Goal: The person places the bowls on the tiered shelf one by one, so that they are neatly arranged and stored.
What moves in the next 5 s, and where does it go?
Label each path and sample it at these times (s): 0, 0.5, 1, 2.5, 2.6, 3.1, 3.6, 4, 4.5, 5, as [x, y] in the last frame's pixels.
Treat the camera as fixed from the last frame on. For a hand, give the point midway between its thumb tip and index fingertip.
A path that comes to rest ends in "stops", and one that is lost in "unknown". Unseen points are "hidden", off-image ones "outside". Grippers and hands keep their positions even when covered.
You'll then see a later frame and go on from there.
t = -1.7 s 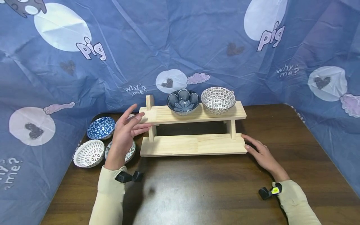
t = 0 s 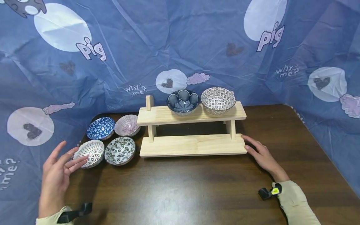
white bowl with dashed radial pattern: [89, 154] [89, 154] [89, 154] [89, 154] [89, 154] [88, 154] [86, 154] [82, 154] [81, 152] [82, 148]
left hand: [73, 143] [61, 155] [72, 156] [82, 154] [82, 154] [82, 155] [79, 156] [75, 156] [73, 155] [73, 151]

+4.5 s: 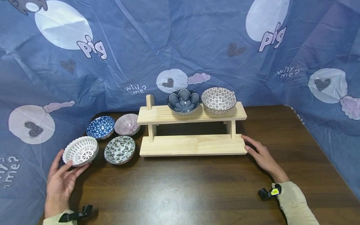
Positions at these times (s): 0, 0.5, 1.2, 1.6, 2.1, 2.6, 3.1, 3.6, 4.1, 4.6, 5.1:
white bowl with dashed radial pattern: [80, 151] [82, 147] [89, 142] [94, 136] [101, 130] [111, 123] [122, 118] [134, 115] [144, 112] [145, 109] [146, 108]
left hand: [72, 154] [73, 150] [79, 145] [84, 139] [90, 132] [99, 124] [110, 118] [123, 114] [133, 111] [135, 108] [134, 106]

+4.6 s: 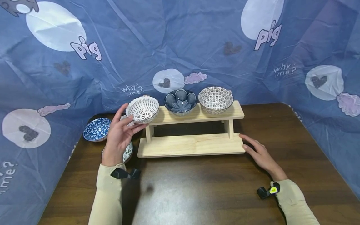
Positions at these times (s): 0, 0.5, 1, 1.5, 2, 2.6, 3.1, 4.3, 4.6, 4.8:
green floral bowl: [124, 152] [124, 152] [124, 152] [124, 152] [124, 152] [124, 152] [124, 152] [116, 153] stops
left hand: [131, 109] [131, 108] [129, 108] [116, 112] [92, 131] [95, 145] [102, 147] [109, 149] stops

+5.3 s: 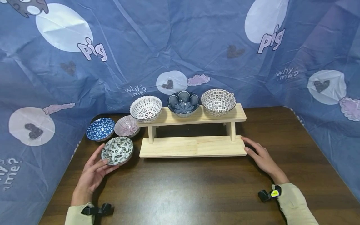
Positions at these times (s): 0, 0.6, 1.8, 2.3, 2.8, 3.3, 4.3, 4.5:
green floral bowl: [117, 151] [112, 148] [129, 146] [141, 147] [152, 144] [164, 143] [189, 142] [193, 142]
left hand: [108, 150] [103, 147] [117, 145] [130, 143] [140, 141] [151, 140] [175, 138] [178, 138]

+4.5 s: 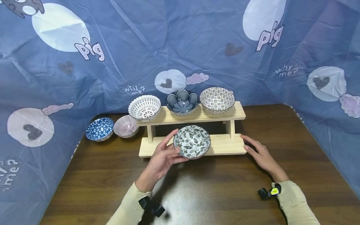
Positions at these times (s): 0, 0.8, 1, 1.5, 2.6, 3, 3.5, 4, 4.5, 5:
green floral bowl: [192, 141] [207, 143] [210, 141] [215, 141] [220, 139] stops
left hand: [177, 137] [191, 138] [195, 138] [200, 137] [204, 135] [201, 134] [188, 136] [169, 138] [145, 140] [122, 141]

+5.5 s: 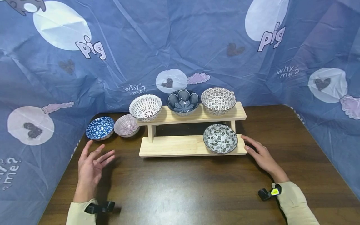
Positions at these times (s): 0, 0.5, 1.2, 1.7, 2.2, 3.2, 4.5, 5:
blue and white geometric bowl: [100, 128] [100, 128] [100, 128] [100, 127] [100, 128] [97, 132] [91, 144] [98, 145]
left hand: [98, 142] [92, 140] [94, 135] [93, 133] [95, 132] [91, 136] [83, 147] [88, 147]

